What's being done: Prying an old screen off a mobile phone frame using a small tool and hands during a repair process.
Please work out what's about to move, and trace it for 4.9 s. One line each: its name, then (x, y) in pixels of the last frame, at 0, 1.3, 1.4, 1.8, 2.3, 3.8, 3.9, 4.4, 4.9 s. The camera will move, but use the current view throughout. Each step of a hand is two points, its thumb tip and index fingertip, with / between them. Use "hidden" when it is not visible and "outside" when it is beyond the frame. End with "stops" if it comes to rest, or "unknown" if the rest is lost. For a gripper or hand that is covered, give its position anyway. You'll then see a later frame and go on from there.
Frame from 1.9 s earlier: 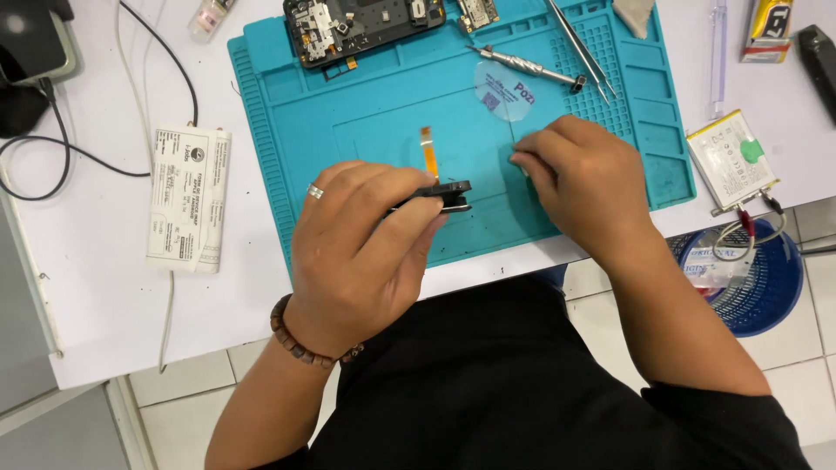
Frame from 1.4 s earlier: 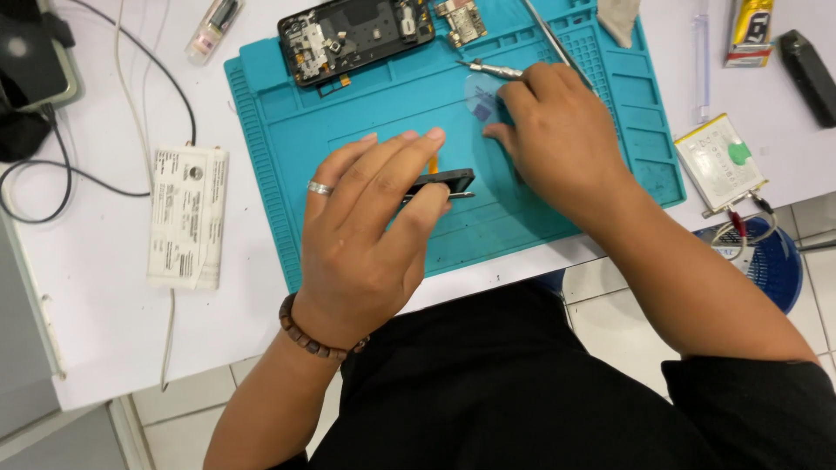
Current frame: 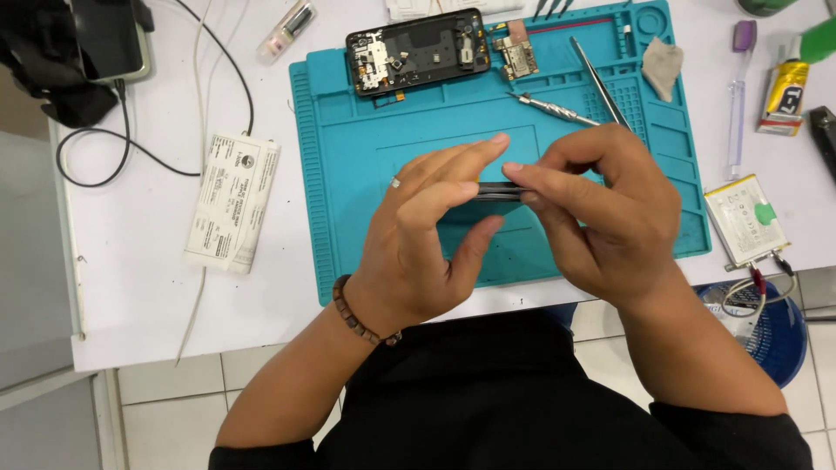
phone screen panel with orange flex cable: (496, 197) (489, 221) (496, 213) (478, 181) (481, 192) (473, 194) (469, 197) (468, 201) (446, 197)
grey and black phone mid-frame: (491, 188) (481, 220) (484, 215) (464, 191) (468, 202) (455, 209) (452, 211) (448, 218) (429, 224)
clear plastic pry card with blue print: hidden (501, 230) (506, 241) (518, 181) (508, 225) hidden hidden (542, 199) (537, 195)
left hand: (495, 214)/(476, 196) (467, 247)/(493, 170) (491, 255)/(485, 163) (507, 220)/(470, 154) (498, 232)/(472, 159) (473, 238)/(461, 196) (473, 241)/(454, 202) (458, 244)/(448, 219) (444, 262)/(426, 226)
right hand: (535, 177)/(514, 168) (496, 204)/(473, 204) (513, 185)/(471, 197) (532, 195)/(525, 173) (513, 228)/(548, 200) (483, 241)/(486, 247) (487, 245)/(490, 253) (525, 218)/(547, 163) (466, 221)/(473, 218)

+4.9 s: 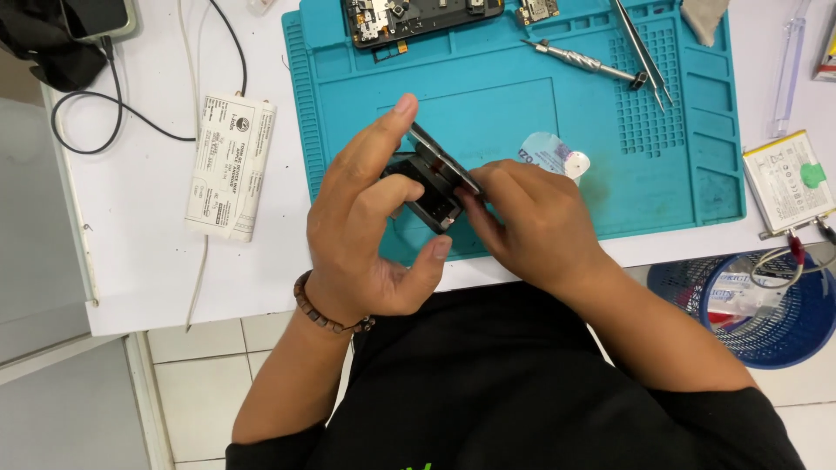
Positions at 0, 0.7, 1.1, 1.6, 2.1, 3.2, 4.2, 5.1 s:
phone screen panel with orange flex cable: (444, 162) (522, 108) (567, 90) (565, 77) (571, 85) (587, 91) (565, 101) (638, 68)
grey and black phone mid-frame: (421, 192) (416, 208) (405, 221) (415, 226) (428, 241) (443, 255) (433, 271) (325, 255)
left hand: (437, 234)/(419, 194) (447, 255)/(388, 229) (418, 289)/(328, 248) (436, 304)/(350, 234) (469, 316)/(372, 247) (466, 338)/(335, 252) (474, 324)/(399, 261) (320, 313)/(266, 164)
right hand: (468, 188)/(476, 185) (514, 159)/(518, 164) (551, 138)/(561, 168) (515, 159)/(549, 98) (493, 160)/(570, 94) (530, 136)/(586, 82) (522, 148)/(562, 91) (594, 118)/(629, 56)

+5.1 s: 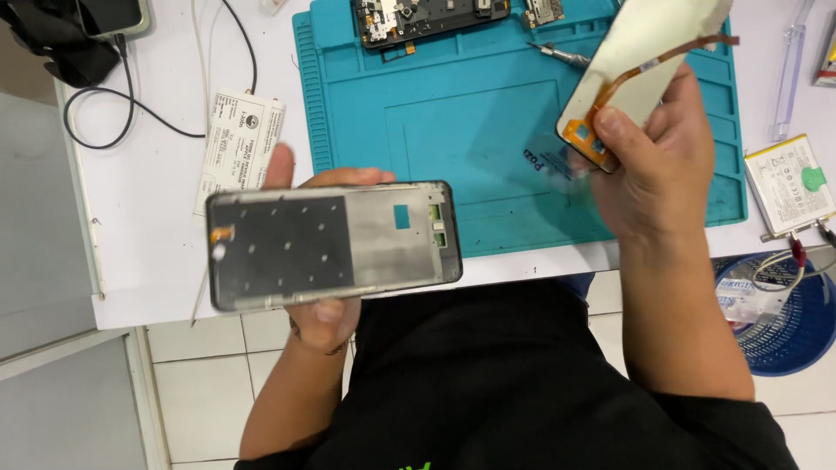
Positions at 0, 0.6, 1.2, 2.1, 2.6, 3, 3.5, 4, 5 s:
phone screen panel with orange flex cable: (644, 65) (582, 113) (532, 157) (485, 116) (468, 98) outside outside outside outside
grey and black phone mid-frame: (334, 244) (420, 153) (403, 164) stops
green rotary glue remover tool with metal rod: hidden hidden hidden hidden hidden (507, 9) (477, 106) (481, 94) (480, 95)
left hand: (330, 299)/(278, 154) (425, 150)/(393, 100) (498, 136)/(500, 92) (482, 108)/(479, 68) (478, 103)/(460, 41) outside outside outside outside
right hand: (600, 114)/(636, 54) (573, 167)/(594, 134) (538, 202)/(549, 177) unknown

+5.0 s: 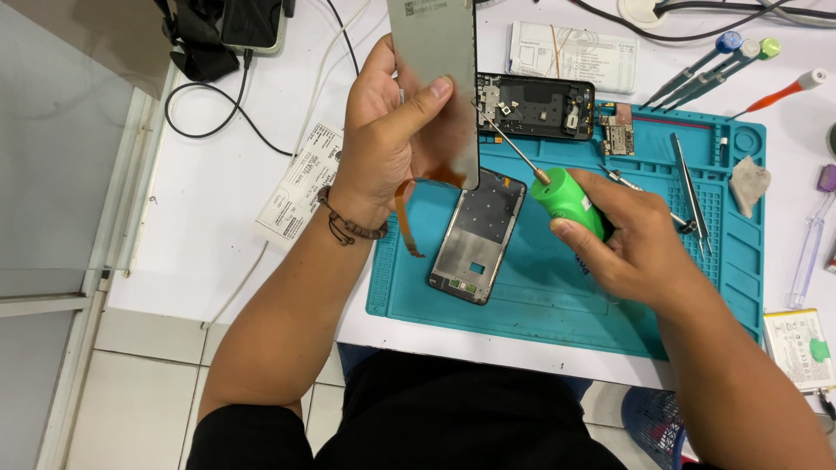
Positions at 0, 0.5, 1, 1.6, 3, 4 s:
phone screen panel with orange flex cable: (438, 85) (448, 92) (466, 104) (491, 160) (497, 162) (474, 163)
green rotary glue remover tool with metal rod: (570, 205) (572, 201) (583, 193) (615, 222) (621, 229) (623, 251)
left hand: (447, 83)/(435, 31) (457, 92)/(448, 41) (473, 110)/(467, 51) (503, 161)/(497, 105) (490, 169)/(491, 149) (464, 173)/(457, 167)
right hand: (555, 224)/(548, 181) (558, 219)/(556, 178) (568, 208)/(568, 163) (600, 238)/(593, 202) (613, 248)/(601, 213) (613, 274)/(599, 234)

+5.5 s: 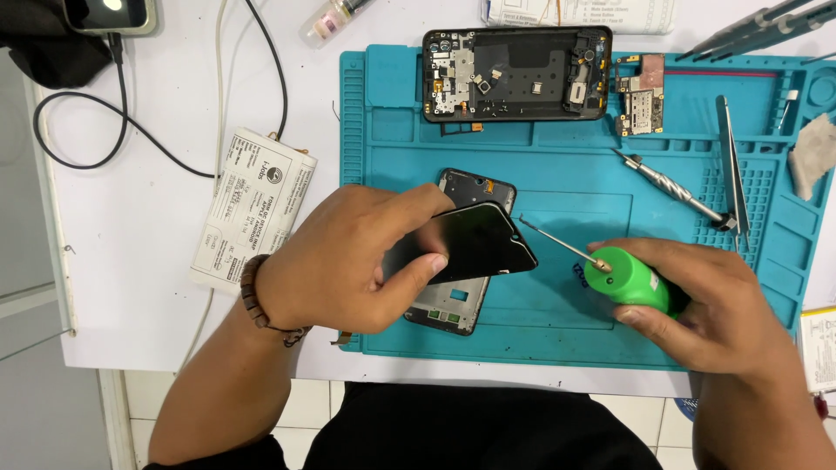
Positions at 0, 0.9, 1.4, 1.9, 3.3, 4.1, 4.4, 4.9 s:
phone screen panel with orange flex cable: (457, 245) (463, 259) (428, 232) (431, 237) (466, 311) (482, 300) stops
green rotary glue remover tool with metal rod: (631, 282) (627, 282) (700, 252) (705, 267) (629, 252) stops
left hand: (436, 259)/(463, 219) (438, 273)/(451, 251) (443, 270)/(475, 255) (447, 274)/(474, 263) (459, 380)/(481, 271) (473, 370)/(495, 266) stops
right hand: (621, 318)/(607, 255) (620, 315)/(607, 256) (685, 274)/(665, 215) (621, 291)/(683, 243) (515, 367)/(537, 316) (512, 355)/(535, 312) (527, 349)/(552, 323) (546, 334)/(540, 313)

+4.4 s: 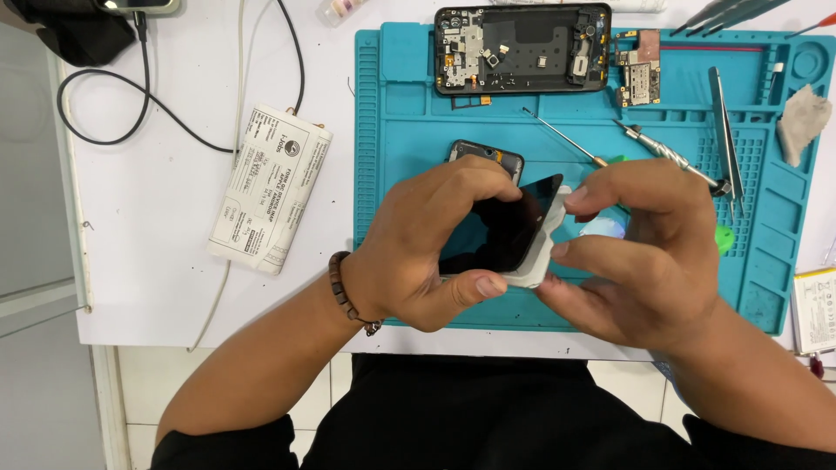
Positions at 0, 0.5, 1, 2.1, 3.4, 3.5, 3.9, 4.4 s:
phone screen panel with orange flex cable: (503, 231) (501, 231) (487, 222) (467, 180) (501, 227) (500, 228) (513, 239) (514, 247)
left hand: (498, 278)/(514, 197) (494, 279)/(510, 196) (479, 276)/(497, 176) (422, 204)/(475, 143) (463, 220)/(531, 209) (466, 229)/(531, 208) (480, 223)/(522, 215) (489, 224)/(509, 221)
right hand: (542, 280)/(565, 254) (560, 263)/(554, 242) (561, 259)/(564, 252) (598, 282)/(584, 278) (553, 208)/(544, 210) (553, 209)/(542, 210) (552, 219)/(580, 169) (553, 224)/(547, 216)

